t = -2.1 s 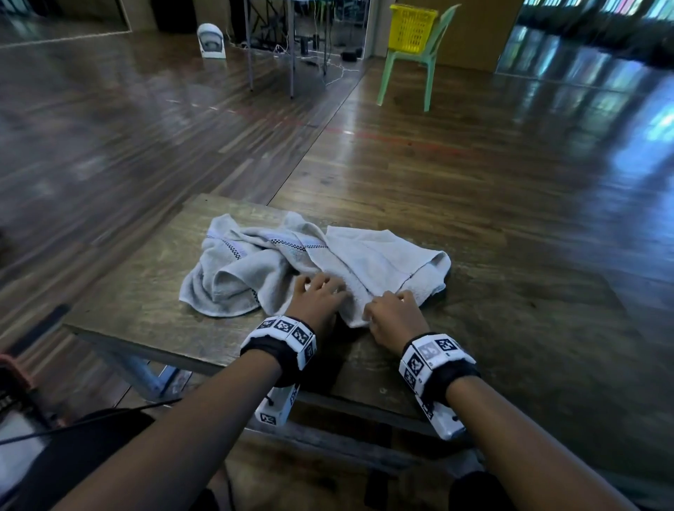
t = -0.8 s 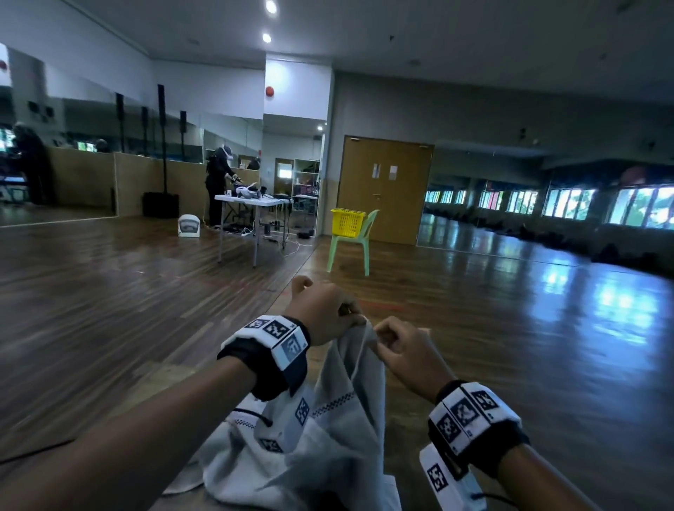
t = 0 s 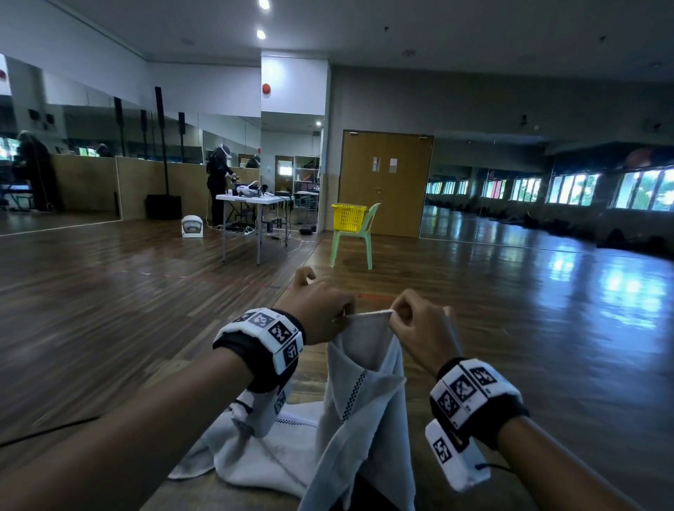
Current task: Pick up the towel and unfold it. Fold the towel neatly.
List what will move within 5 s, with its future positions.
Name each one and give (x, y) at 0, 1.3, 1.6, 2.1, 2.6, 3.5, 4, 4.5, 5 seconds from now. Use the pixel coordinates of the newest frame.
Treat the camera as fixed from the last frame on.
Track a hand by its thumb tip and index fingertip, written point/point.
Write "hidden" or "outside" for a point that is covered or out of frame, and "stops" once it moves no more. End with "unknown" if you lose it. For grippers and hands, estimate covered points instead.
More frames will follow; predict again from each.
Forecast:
white towel with checkered stripe: (365, 419) (342, 417) (380, 421) (354, 424) (384, 422) (394, 348) (382, 212) (349, 281) (334, 372)
left hand: (352, 310)/(352, 310) (355, 307)/(334, 304) (347, 356)/(342, 353) (352, 366)/(336, 367) (297, 344)/(292, 344) (272, 197)/(270, 202) outside (255, 155)/(254, 162) (263, 274)/(264, 278)
right hand: (390, 311)/(392, 315) (363, 324)/(367, 326) (372, 316)/(372, 315) (388, 312)/(390, 312) (439, 351)/(442, 345) (550, 203)/(561, 202) outside (454, 167)/(454, 166) (422, 282)/(422, 278)

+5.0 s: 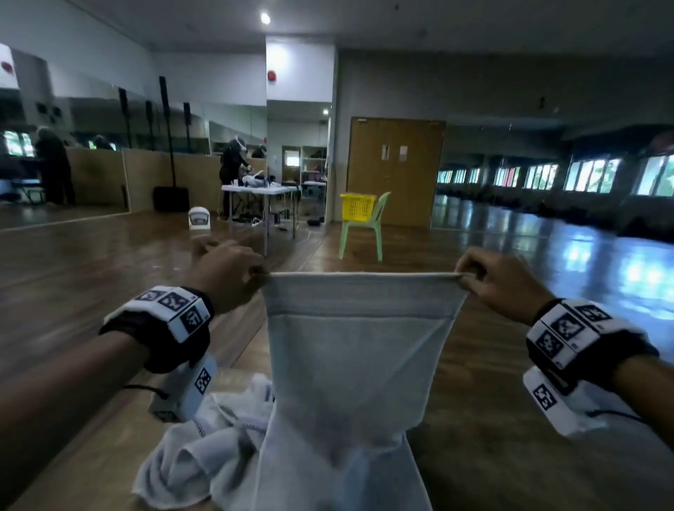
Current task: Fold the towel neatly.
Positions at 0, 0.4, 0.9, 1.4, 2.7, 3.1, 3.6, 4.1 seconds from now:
white towel with checkered stripe: (350, 395) (346, 464) (344, 462) (348, 450) (342, 461) stops
left hand: (261, 273)/(263, 278) (266, 467)/(263, 471) (261, 507)/(268, 503) (270, 443)/(265, 448) outside outside outside outside
right hand: (458, 282)/(459, 278) (443, 473)/(441, 476) outside/(426, 510) (440, 444)/(433, 444) outside/(422, 506) outside/(416, 495) (417, 499)/(412, 493) (427, 500)/(425, 489)

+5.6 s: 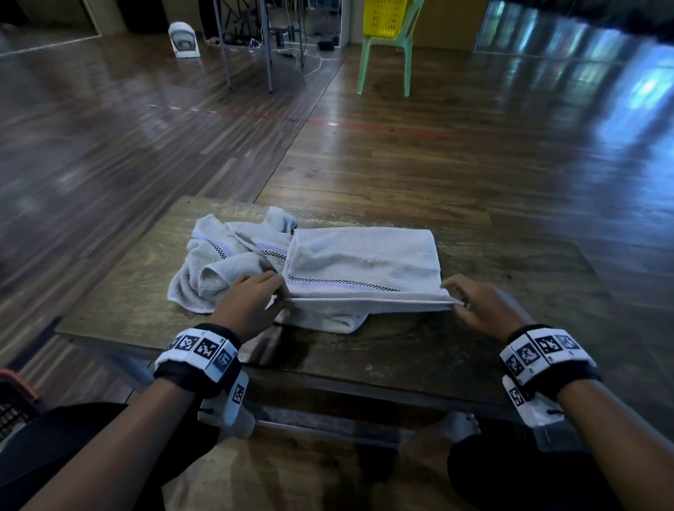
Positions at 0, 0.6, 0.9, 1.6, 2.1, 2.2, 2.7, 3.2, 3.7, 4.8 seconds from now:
white towel with checkered stripe: (364, 269) (408, 261) (415, 260) (228, 349) (390, 357) (383, 351) (355, 304) (372, 338) (371, 310) (384, 312)
left hand: (284, 305)/(283, 302) (267, 179)/(275, 180) (241, 47)/(249, 56) (330, 173)/(333, 172) (322, 153)/(332, 135) (316, 134)/(327, 118) (233, 99)/(234, 82) (169, 151)/(175, 151) (269, 212)/(272, 207) (309, 315)/(313, 313)
right hand: (453, 308)/(442, 293) (571, 210)/(551, 213) outside (447, 237)/(435, 206) (393, 268)/(399, 260) (419, 284)/(417, 276) (553, 267)/(553, 263) (620, 232)/(609, 235) (508, 246)/(499, 235) (468, 319)/(461, 316)

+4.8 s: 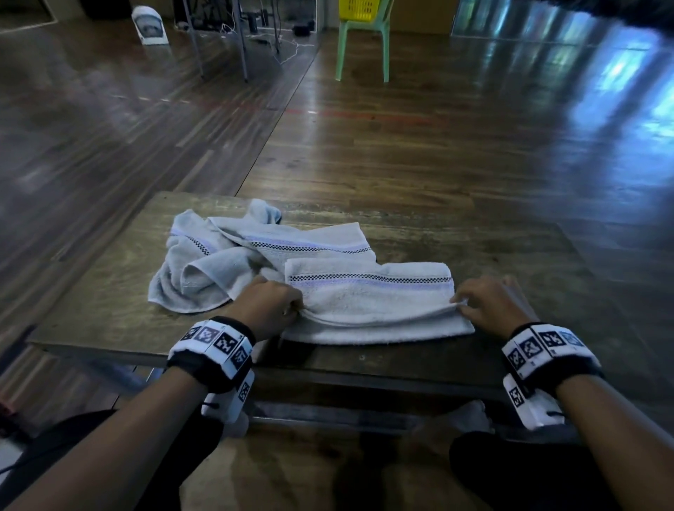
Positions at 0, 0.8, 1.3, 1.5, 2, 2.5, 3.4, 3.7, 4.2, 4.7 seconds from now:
white towel with checkered stripe: (374, 301) (374, 305) (372, 306) (374, 306) (372, 301) (375, 357) (375, 356) (372, 354) stops
left hand: (298, 309)/(302, 307) (289, 333)/(293, 328) (288, 335)/(294, 330) (290, 344)/(297, 328) (287, 332)/(289, 322) (268, 305)/(272, 308) (342, 309)/(341, 306) (343, 299)/(345, 298) (312, 293)/(314, 294) (356, 329)/(356, 299)
right hand: (457, 303)/(450, 301) (465, 331)/(455, 323) (464, 333)/(450, 325) (464, 341)/(450, 325) (469, 330)/(456, 317) (475, 307)/(465, 307) (392, 312)/(389, 309) (394, 308)/(394, 307) (418, 306)/(423, 308) (391, 318)/(390, 290)

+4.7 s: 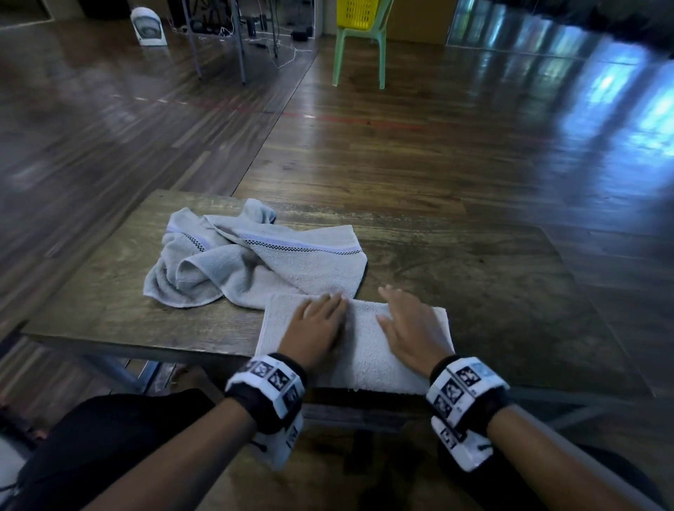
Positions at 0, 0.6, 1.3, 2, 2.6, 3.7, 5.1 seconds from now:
white towel with checkered stripe: (360, 343) (362, 344) (340, 323) (333, 318) (346, 319) (303, 327) (393, 327)
left hand: (346, 324)/(347, 295) (313, 344)/(294, 329) (337, 321)/(327, 297) (410, 394)/(410, 382) (401, 365)/(391, 357) (251, 326)/(246, 336) (351, 272)/(349, 266)
right hand: (380, 313)/(380, 287) (413, 325)/(422, 299) (422, 311)/(419, 307) (420, 316)/(425, 310) (439, 299)/(415, 286) (292, 267)/(298, 272) (437, 288)/(432, 279)

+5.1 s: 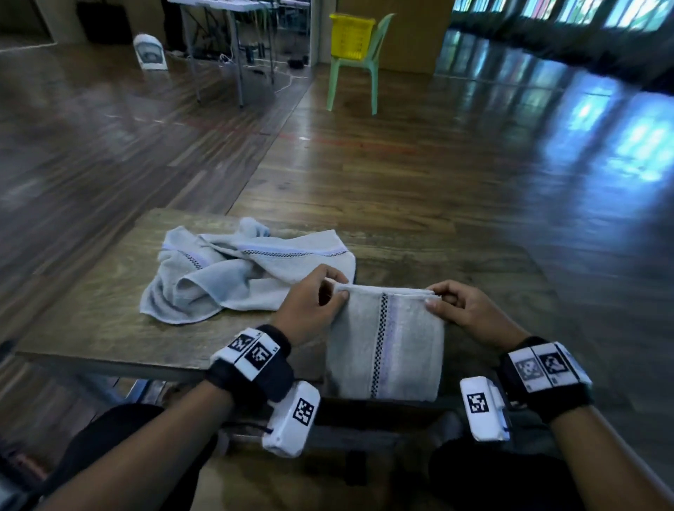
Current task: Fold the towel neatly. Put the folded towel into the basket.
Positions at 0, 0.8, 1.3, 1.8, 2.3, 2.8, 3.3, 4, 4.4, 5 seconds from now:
white towel with checkered stripe: (385, 343) (382, 357) (383, 356) (385, 355) (384, 354) (383, 353) (382, 353) (383, 350) (383, 355) (374, 385)
left hand: (345, 290)/(343, 284) (357, 315)/(359, 314) (353, 308)/(353, 309) (362, 313)/(370, 304) (380, 347)/(372, 315) (349, 329)/(335, 308) (346, 340)/(331, 350) (357, 334)/(349, 341) (354, 336)/(350, 340) (319, 363)/(323, 351)
right hand: (427, 305)/(422, 296) (406, 322)/(406, 312) (406, 317)/(408, 316) (407, 314)/(410, 315) (397, 336)/(406, 313) (424, 328)/(432, 314) (411, 338)/(416, 350) (417, 336)/(413, 345) (424, 346)/(417, 346) (444, 368)/(431, 364)

